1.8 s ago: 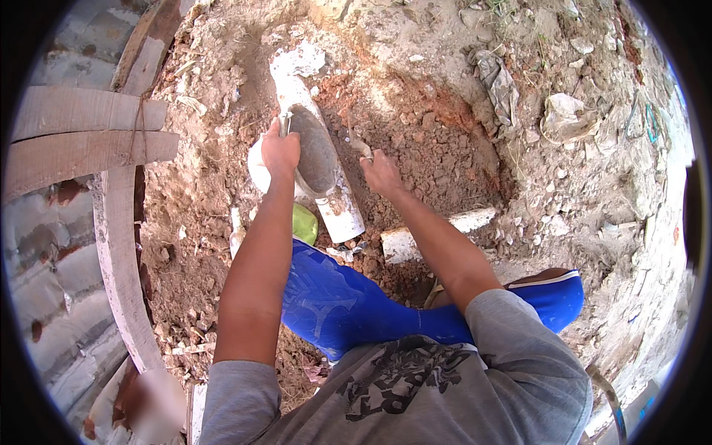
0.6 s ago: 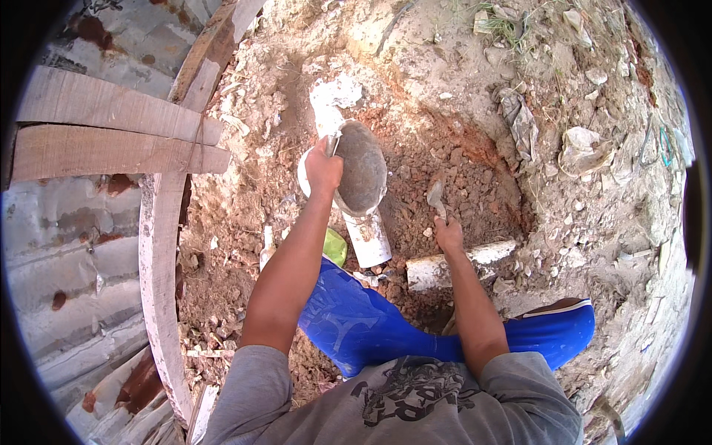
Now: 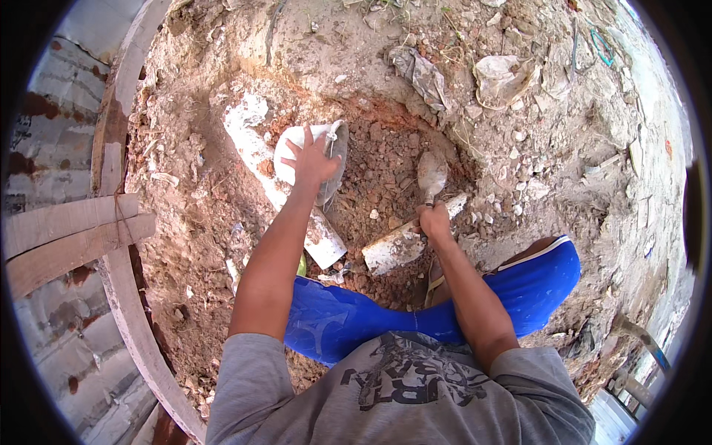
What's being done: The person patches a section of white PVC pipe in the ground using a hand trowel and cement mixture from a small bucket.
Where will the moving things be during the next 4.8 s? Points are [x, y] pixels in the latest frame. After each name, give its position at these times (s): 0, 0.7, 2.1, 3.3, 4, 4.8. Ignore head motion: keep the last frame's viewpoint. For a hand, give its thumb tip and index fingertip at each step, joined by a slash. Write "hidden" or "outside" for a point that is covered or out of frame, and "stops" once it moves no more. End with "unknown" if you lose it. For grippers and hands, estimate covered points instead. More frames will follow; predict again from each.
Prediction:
small white plastic bucket: [311, 161] [298, 157] stops
metal hand trowel: [432, 178] [356, 190] [351, 179] [345, 230] [388, 191] [383, 219]
left hand: [326, 157]/[318, 132] [319, 142]/[304, 126] [313, 136]/[299, 118] [320, 135]/[310, 119] [320, 134]/[312, 115] [322, 132]/[312, 113]
right hand: [418, 206]/[422, 206] [346, 211]/[354, 204] [354, 212]/[361, 200] [387, 216]/[385, 208] [405, 191]/[416, 183] [404, 204]/[411, 195]

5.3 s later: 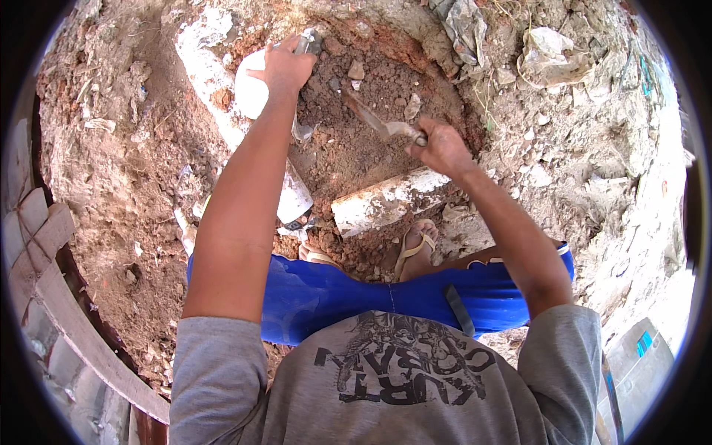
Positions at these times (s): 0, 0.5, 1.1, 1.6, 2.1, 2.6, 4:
small white plastic bucket: [275, 83] [267, 86] [257, 85] [262, 87] [270, 84] stops
metal hand trowel: [376, 120] [417, 136] [390, 119] [386, 117] [345, 71] [378, 121] [422, 136]
right hand: [410, 151]/[418, 140] [386, 135]/[385, 143] [346, 137]/[352, 141] [341, 138]/[351, 137] [350, 125]/[359, 117] [346, 149]/[353, 148] [371, 144]/[380, 148]

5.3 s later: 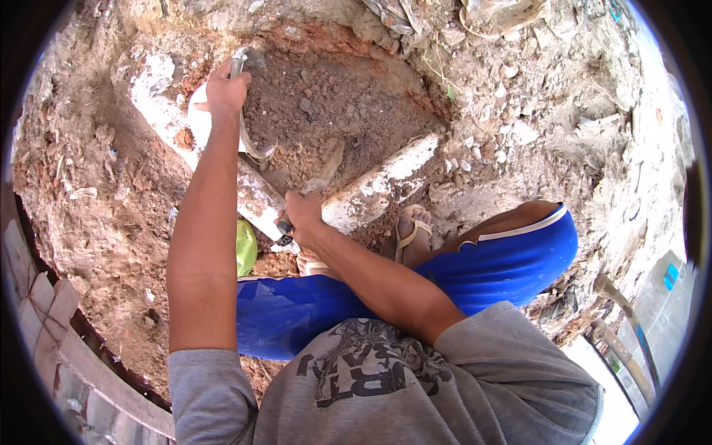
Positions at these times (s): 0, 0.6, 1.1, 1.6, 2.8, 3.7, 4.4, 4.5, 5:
small white plastic bucket: [224, 111] [221, 114] [218, 113] [224, 112] [211, 115] [297, 138] [566, 364] [560, 370] [632, 368]
metal hand trowel: [325, 172] [282, 128] [261, 124] [321, 133] [307, 119] [377, 135] stops
left hand: [247, 73]/[231, 56] [242, 76]/[231, 58] [246, 77]/[231, 60] [255, 72]/[241, 56] [239, 79]/[227, 65] [197, 164]/[201, 140] [586, 270]/[637, 207] [560, 176]/[595, 112] [447, 163]/[435, 106]
right hand: [291, 189]/[294, 196] [274, 171]/[281, 164] [275, 160]/[282, 149] [358, 141]/[367, 133] [355, 127]/[350, 113] [302, 252]/[307, 243] [550, 397]/[555, 387] [540, 399]/[548, 389] [610, 402]/[619, 395]

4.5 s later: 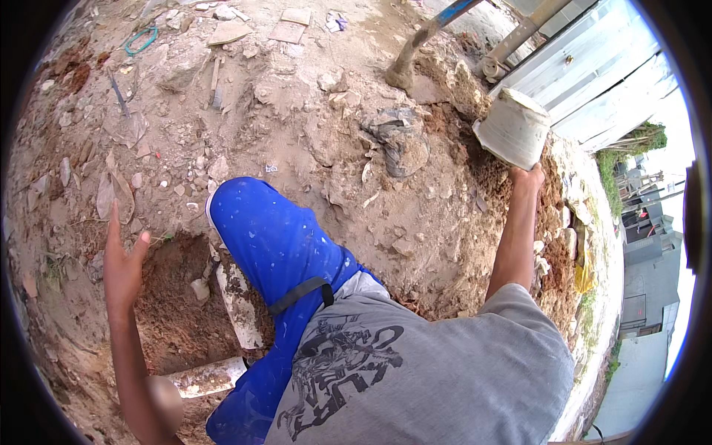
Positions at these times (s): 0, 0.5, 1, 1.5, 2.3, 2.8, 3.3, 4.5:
small white plastic bucket: [513, 130] [496, 17] [165, 352] [166, 390] [175, 388] [163, 377] [181, 380] [176, 349]
metal hand trowel: [202, 286] [202, 286] [202, 286] [199, 290] [208, 352] [187, 308] [182, 308] [170, 286]
left hand: [147, 237]/[120, 199] [167, 284]/[153, 269] [169, 378]/[164, 374] [178, 414]/[176, 420] [176, 414]/[176, 421] [172, 405]/[167, 409] [181, 409]/[174, 415] [164, 374]/[157, 374]
right hand: [543, 163]/[535, 149] [546, 54]/[540, 36] [196, 350]/[183, 353] [214, 274]/[207, 266] [202, 331]/[202, 334] [190, 291]/[190, 292] [174, 304]/[179, 301] [159, 281]/[156, 281]

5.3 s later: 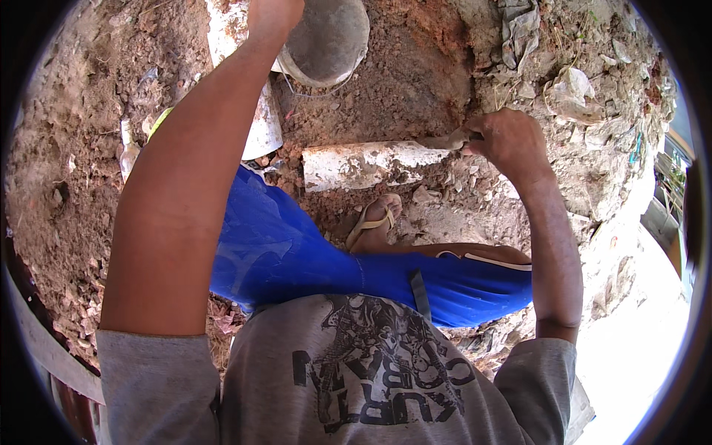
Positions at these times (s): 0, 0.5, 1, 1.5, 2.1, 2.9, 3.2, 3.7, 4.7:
metal hand trowel: [444, 140] [434, 146] [440, 123] [482, 126] [454, 106] [365, 135] [368, 145] [350, 136] [398, 132]
left hand: [283, 1]/outside [280, 1]/outside outside outside outside outside outside outside outside
right hand: [468, 148]/[475, 137] [453, 146]/[451, 141] [477, 165]/[483, 148] [500, 161]/[507, 160] [460, 137]/[463, 133] [397, 143]/[399, 146] [377, 194]/[385, 166] [386, 139]/[384, 138] [428, 135]/[435, 139]

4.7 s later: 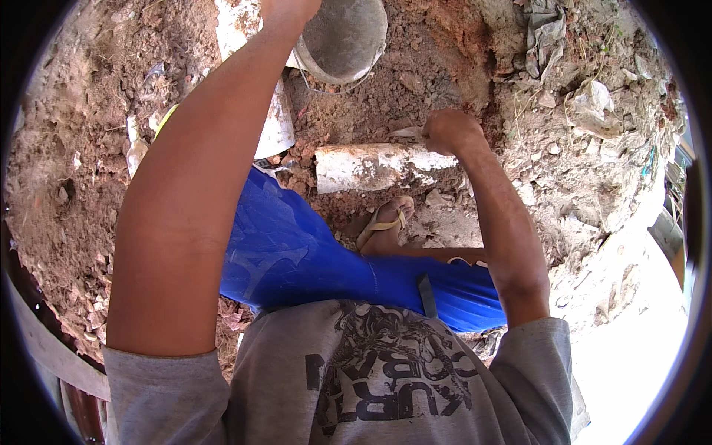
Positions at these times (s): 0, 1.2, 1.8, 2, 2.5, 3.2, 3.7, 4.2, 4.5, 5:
small white plastic bucket: [338, 36] [330, 19] [235, 18] [227, 25] [242, 14] [230, 20] [237, 22] [241, 24] [224, 27] [258, 19]
metal hand trowel: [409, 133] [419, 107] [382, 113] [367, 108] [395, 99] [347, 100] [378, 90] [369, 119] [372, 129] [390, 96]
left hand: outside outside outside [166, 1]/outside outside outside outside outside outside outside
right hand: [440, 138]/[446, 142] [447, 146]/[448, 124] [387, 139]/[384, 132] [388, 155]/[389, 130] [391, 140]/[399, 121] [371, 138]/[376, 122] [386, 137]/[389, 120] [385, 156]/[387, 137] [407, 160]/[401, 137] [415, 145]/[418, 122]

